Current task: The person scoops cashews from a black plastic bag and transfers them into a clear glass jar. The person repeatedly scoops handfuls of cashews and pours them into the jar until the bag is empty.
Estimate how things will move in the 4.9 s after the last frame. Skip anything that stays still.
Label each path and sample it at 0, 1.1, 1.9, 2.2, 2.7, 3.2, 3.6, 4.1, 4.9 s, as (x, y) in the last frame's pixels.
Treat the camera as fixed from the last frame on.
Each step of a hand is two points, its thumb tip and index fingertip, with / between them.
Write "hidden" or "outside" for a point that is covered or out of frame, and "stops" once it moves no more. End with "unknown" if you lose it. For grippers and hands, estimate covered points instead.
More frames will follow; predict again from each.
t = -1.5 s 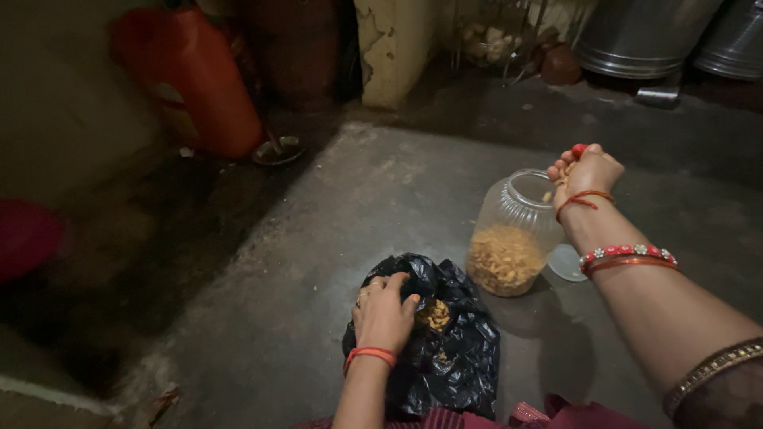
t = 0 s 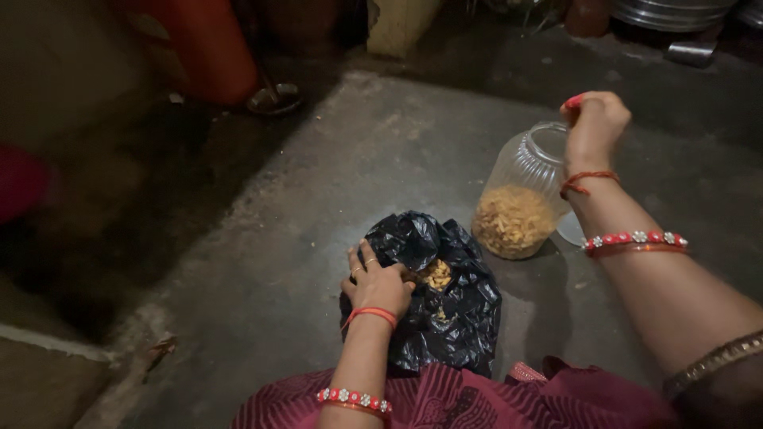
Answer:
black plastic bag: (429, 296) (423, 290) (428, 293) (435, 298) (443, 304) (433, 302) (430, 302) (425, 299) (426, 295)
handful of cashews: hidden hidden hidden hidden hidden hidden (422, 291) (402, 289) (404, 285)
left hand: (413, 287)/(407, 274) (404, 307)/(376, 267) (391, 297)/(364, 246) (394, 285)/(369, 242) (404, 290)/(376, 243) (400, 296)/(405, 275) (396, 309)/(393, 254) (403, 304)/(385, 266) (403, 335)/(379, 266)
right hand: (588, 98)/(574, 96) (439, 288)/(437, 276) (459, 278)/(470, 236) (458, 264)/(466, 238) (460, 253)/(465, 232) (432, 283)/(428, 278) (453, 285)/(435, 244) (414, 292)/(403, 273) (405, 312)/(395, 284)

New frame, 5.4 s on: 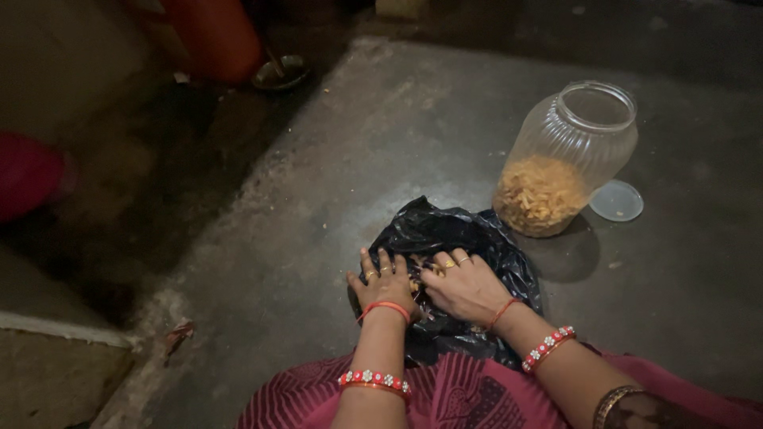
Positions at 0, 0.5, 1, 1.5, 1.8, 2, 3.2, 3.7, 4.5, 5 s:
black plastic bag: (448, 281) (451, 283) (450, 285) (447, 286) (451, 308) (462, 291) stops
handful of cashews: (429, 272) (439, 273) (464, 262) (464, 260) (482, 242) (495, 239) (572, 138) (641, 79) (628, 70) (615, 69)
left hand: (417, 315)/(397, 255) (430, 325)/(398, 252) (429, 324)/(398, 247) (424, 258)/(407, 228) (436, 231)/(416, 207) (440, 223)/(419, 197) (382, 186)/(372, 165) (373, 184)/(361, 166) stops
right hand: (431, 293)/(433, 280) (438, 276)/(433, 263) (457, 243)/(449, 248) (454, 230)/(448, 249) (471, 212)/(465, 226) (485, 211)/(475, 220) (570, 101)/(565, 106) (655, 42)/(644, 48) (652, 26)/(630, 51) (601, 48)/(608, 57)

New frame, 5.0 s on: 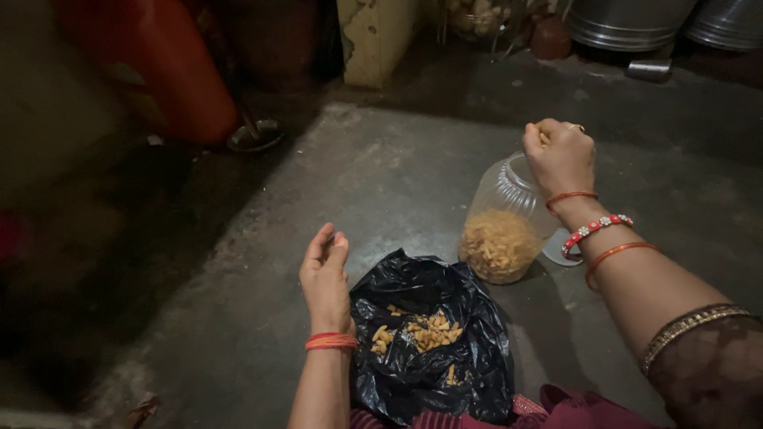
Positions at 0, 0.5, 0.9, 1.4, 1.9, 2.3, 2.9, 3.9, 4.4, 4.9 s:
left hand: (341, 240)/(331, 225) (342, 240)/(332, 225) (341, 242)/(332, 227) (343, 243)/(333, 228) (345, 245)/(334, 230) (347, 245)/(337, 230) (349, 245)/(340, 231) (383, 325)/(373, 310) (376, 344)/(364, 334) (393, 324)/(381, 301)
right hand: (530, 125)/(537, 131) (515, 146)/(520, 151) (516, 159)/(519, 163) (515, 164)/(517, 169) (516, 166)/(516, 168) (515, 162)/(516, 170) (502, 165)/(516, 179) (474, 239)/(469, 218) (474, 318)/(482, 278) (458, 303)/(459, 270)

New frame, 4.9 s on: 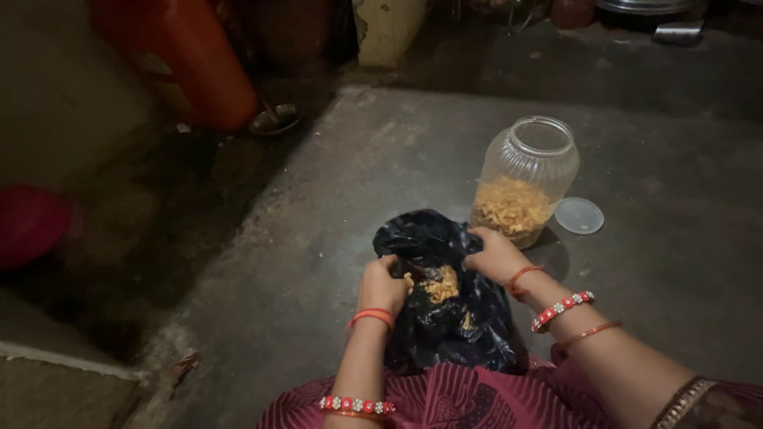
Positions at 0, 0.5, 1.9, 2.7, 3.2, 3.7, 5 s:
left hand: (407, 279)/(397, 260) (402, 279)/(385, 242) (411, 308)/(387, 267) (409, 313)/(387, 265) (413, 326)/(380, 264) (411, 334)/(377, 268) (411, 338)/(375, 270)
right hand: (467, 262)/(469, 233) (461, 251)/(464, 209) (436, 266)/(439, 263) (438, 285)/(433, 271) (432, 278)/(423, 269) (412, 295)/(409, 278) (420, 306)/(416, 293)

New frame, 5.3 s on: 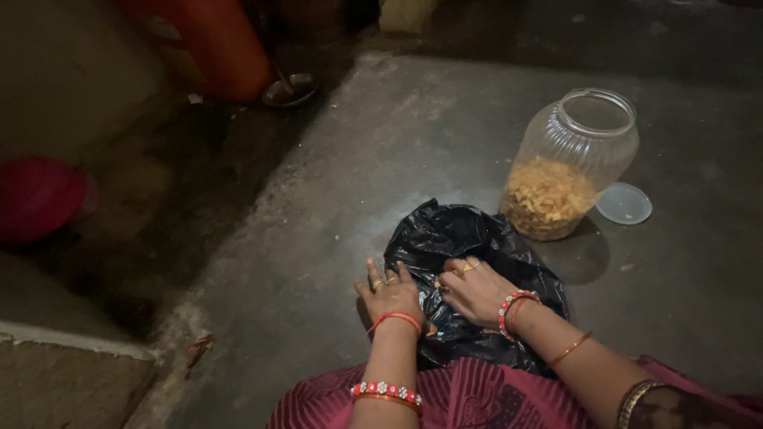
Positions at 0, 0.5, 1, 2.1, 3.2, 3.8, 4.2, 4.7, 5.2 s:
handful of cashews: hidden (465, 268) (477, 274) (513, 210) (632, 81) hidden hidden hidden hidden
left hand: (434, 336)/(396, 260) (433, 332)/(396, 259) (433, 333)/(396, 259) (454, 256)/(420, 207) (449, 233)/(414, 183) (448, 222)/(415, 171) (441, 214)/(405, 162) (432, 209)/(395, 159) (433, 209)/(395, 158)
right hand: (448, 301)/(444, 281) (454, 290)/(456, 276) (461, 256)/(472, 253) (499, 183)/(502, 196) (644, 38)/(634, 63) (590, 53)/(597, 71) (579, 75)/(586, 85) (580, 97)/(574, 105) (577, 96)/(572, 104)

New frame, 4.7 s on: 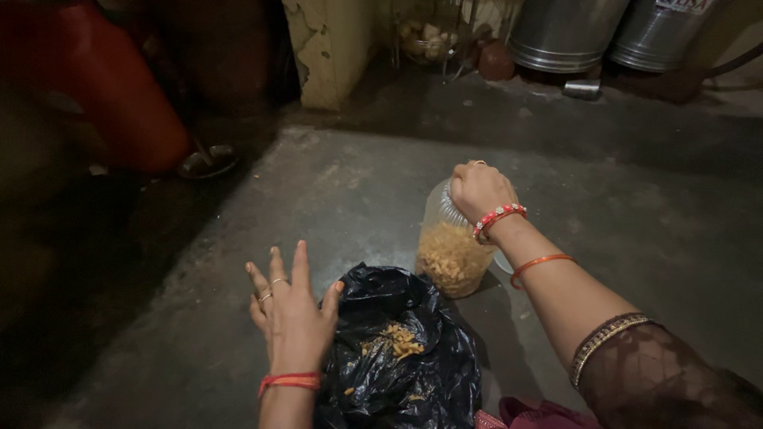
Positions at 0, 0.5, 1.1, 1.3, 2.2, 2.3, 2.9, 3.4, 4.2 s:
black plastic bag: (399, 348) (399, 348) (399, 348) (399, 348) (399, 348) (399, 348) (386, 358) stops
handful of cashews: (401, 341) (401, 341) (401, 341) (401, 341) (401, 341) (401, 341) (401, 341) (396, 360) (391, 361)
left hand: (340, 287)/(300, 241) (340, 288)/(300, 240) (342, 287)/(302, 243) (344, 289)/(302, 244) (359, 367)/(321, 303) (368, 384)/(331, 318) outside/(388, 383) outside/(393, 413) outside/(412, 425)
right hand: (459, 179)/(457, 183) (456, 179)/(455, 184) (439, 200)/(449, 184) (437, 211)/(451, 177) (447, 260)/(414, 239) (439, 299)/(406, 279) (414, 351)/(405, 344) (414, 370)/(405, 350) (400, 376)/(393, 350)

